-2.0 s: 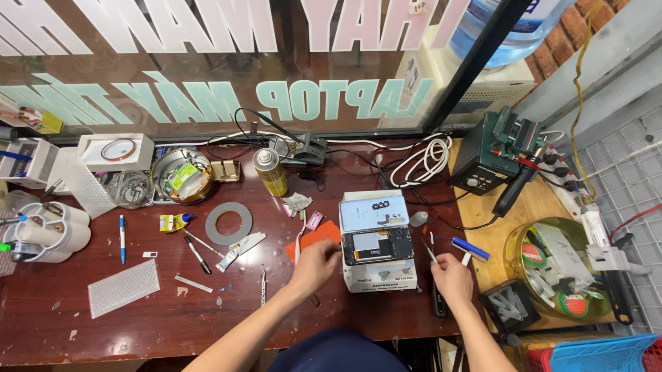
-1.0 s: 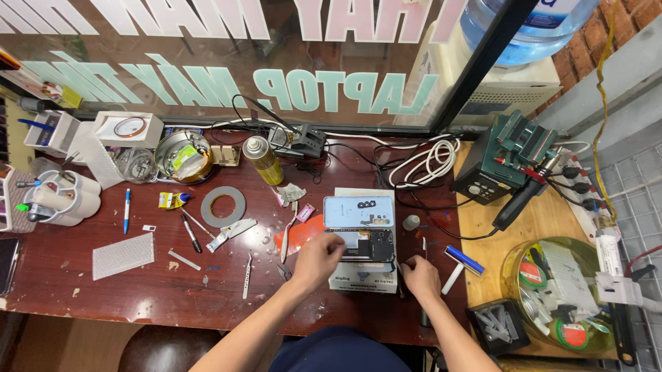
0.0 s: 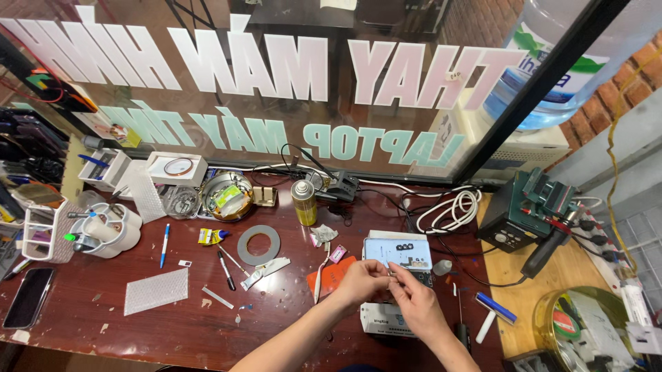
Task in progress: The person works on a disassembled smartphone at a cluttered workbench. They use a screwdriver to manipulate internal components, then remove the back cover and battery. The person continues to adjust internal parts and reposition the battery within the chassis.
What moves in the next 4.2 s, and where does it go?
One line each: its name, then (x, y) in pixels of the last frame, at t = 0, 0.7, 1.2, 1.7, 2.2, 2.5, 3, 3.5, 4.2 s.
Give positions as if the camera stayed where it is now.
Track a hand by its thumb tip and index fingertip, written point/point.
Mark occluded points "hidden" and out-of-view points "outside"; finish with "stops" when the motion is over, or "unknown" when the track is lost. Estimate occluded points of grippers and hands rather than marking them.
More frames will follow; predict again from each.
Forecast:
opened black smartphone chassis: (416, 280) (421, 291) (421, 292) (417, 292) stops
silver tweezers: (393, 274) (430, 309) (422, 308) (418, 309) (423, 316) (421, 316) (420, 313) (417, 309) (442, 321)
left hand: (392, 277)/(387, 277) (413, 301)/(420, 277) (411, 306)/(416, 277) (410, 307)/(415, 276) (410, 307)/(415, 276) (409, 307)/(415, 276) (410, 307)/(415, 276) (409, 307)/(414, 276) (410, 305)/(412, 269)
right hand: (392, 285)/(393, 263) (428, 312)/(429, 311) (419, 313)/(423, 313) (416, 314)/(422, 315) (420, 319)/(418, 317) (419, 316)/(417, 315) (419, 314)/(417, 315) (414, 313)/(419, 317) (440, 323)/(441, 323)

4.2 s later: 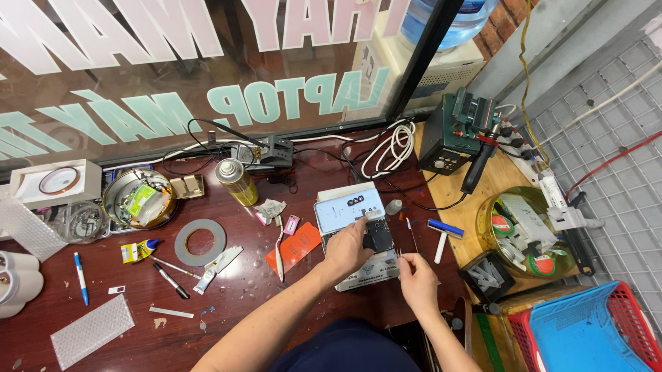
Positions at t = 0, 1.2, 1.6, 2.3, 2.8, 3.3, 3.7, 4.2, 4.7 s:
silver tweezers: (401, 257) (405, 225) (405, 242) (406, 250) (403, 251) (403, 250) (392, 244) (382, 245) (372, 246)
left hand: (370, 253)/(363, 219) (382, 255)/(382, 247) (387, 255)/(383, 235) (381, 254)/(376, 241) (381, 255)/(375, 243) (380, 255)/(375, 243) (379, 256)/(376, 244) (367, 260)/(366, 249) (358, 263)/(361, 247)
right hand: (401, 259)/(401, 258) (407, 230)/(402, 226) (408, 245)/(407, 239) (408, 256)/(404, 243) (406, 255)/(403, 242) (407, 257)/(404, 242) (395, 252)/(395, 243) (382, 249)/(385, 245) (372, 253)/(378, 252)

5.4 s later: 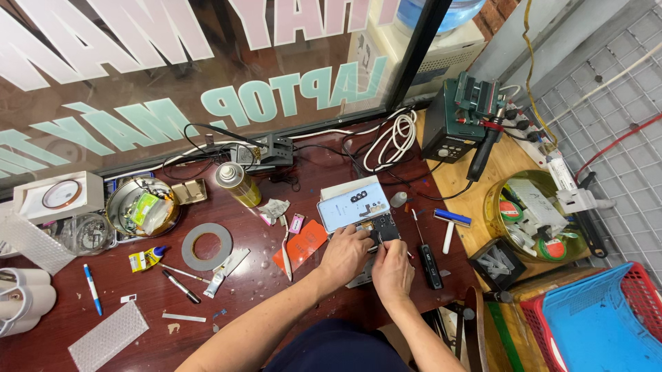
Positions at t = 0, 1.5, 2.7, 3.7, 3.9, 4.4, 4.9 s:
silver tweezers: (381, 240) (381, 234) (386, 234) (415, 222) (416, 219) (400, 218) (392, 216)
left hand: (367, 256)/(368, 249) (369, 256)/(365, 246) (368, 255)/(366, 247) (373, 237)/(364, 217) (351, 218)/(341, 203) (337, 226)/(314, 202) (337, 225)/(320, 208)
right hand: (379, 247)/(386, 247) (382, 239)/(386, 238) (386, 239)/(391, 237) (413, 227)/(412, 223) (412, 223)/(413, 218) (397, 225)/(392, 210) (384, 226)/(371, 207)

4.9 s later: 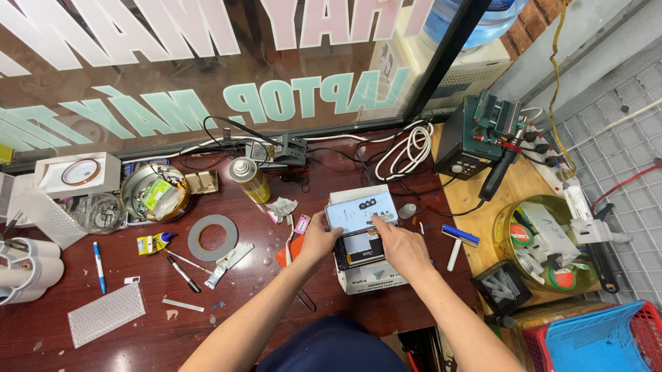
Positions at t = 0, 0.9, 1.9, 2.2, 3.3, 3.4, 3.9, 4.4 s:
opened black smartphone chassis: (363, 248) (363, 248) (363, 248) (363, 248) (387, 239) (387, 238) (380, 241) (380, 241)
light blue phone back cover: (361, 212) (346, 207) (208, 235) stops
silver tweezers: (395, 227) (380, 223) (415, 220) (415, 236) (416, 232) (417, 233) (427, 227) (420, 230)
left hand: (340, 230)/(325, 212) (322, 221)/(321, 215) (191, 259)/(183, 260) (274, 238)/(274, 238) (377, 227)/(378, 226) (377, 229)/(379, 224) (237, 219)/(241, 223) (206, 227)/(211, 229)
right hand: (387, 235)/(376, 216) (375, 230)/(372, 211) (406, 226)/(412, 213) (408, 241)/(410, 238) (405, 240)/(406, 234) (406, 239)/(407, 234) (417, 231)/(421, 224) (410, 234)/(413, 229)

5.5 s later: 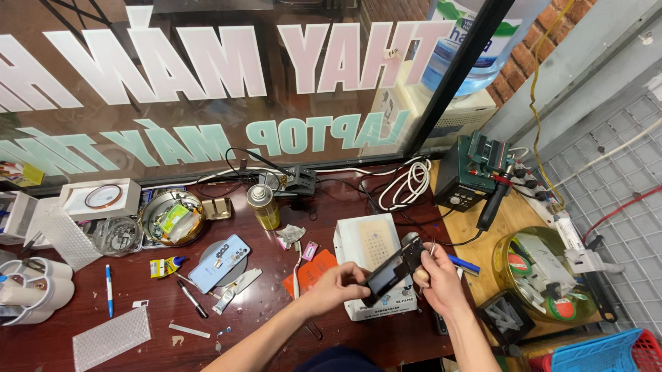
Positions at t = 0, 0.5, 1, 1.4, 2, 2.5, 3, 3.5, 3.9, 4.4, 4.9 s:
opened black smartphone chassis: (393, 271) (393, 270) (392, 273) (385, 279) (384, 280) (395, 272) (373, 256) stops
silver tweezers: (431, 250) (418, 237) (403, 249) (406, 251) (397, 248) (400, 244) (375, 250) (374, 255) (370, 253) stops
left hand: (367, 286)/(362, 282) (392, 273)/(376, 225) (396, 281)/(379, 227) (394, 283)/(382, 229) (395, 281)/(381, 227) (393, 267)/(372, 233) (385, 263)/(368, 247) (386, 265)/(372, 245) (383, 263)/(369, 243) stops
right hand: (424, 254)/(422, 248) (405, 241)/(401, 234) (394, 254)/(391, 241) (395, 254)/(389, 238) (396, 256)/(390, 241) (401, 249)/(396, 240) (383, 254)/(379, 247) (380, 257)/(375, 255) (377, 255)/(374, 252) stops

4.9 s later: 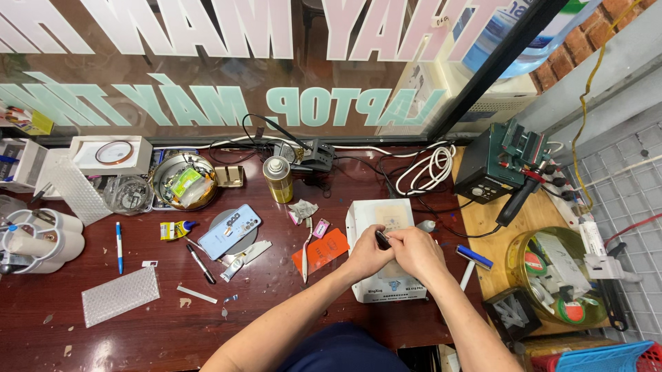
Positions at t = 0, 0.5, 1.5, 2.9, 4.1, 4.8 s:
opened black smartphone chassis: (383, 241) (382, 241) (400, 256) (397, 252) (386, 241) (395, 264)
silver tweezers: (386, 237) hidden hidden (387, 239) hidden (415, 244)
left hand: (398, 248)/(381, 226) (397, 247)/(381, 229) (401, 249)/(381, 225) (398, 252)/(380, 225) (399, 240)/(384, 233) (389, 258)/(379, 225)
right hand: (391, 242)/(386, 239) (391, 241)/(385, 237) (388, 236)/(385, 236) (394, 242)/(389, 237) (392, 239)/(387, 233) (415, 245)/(415, 241)

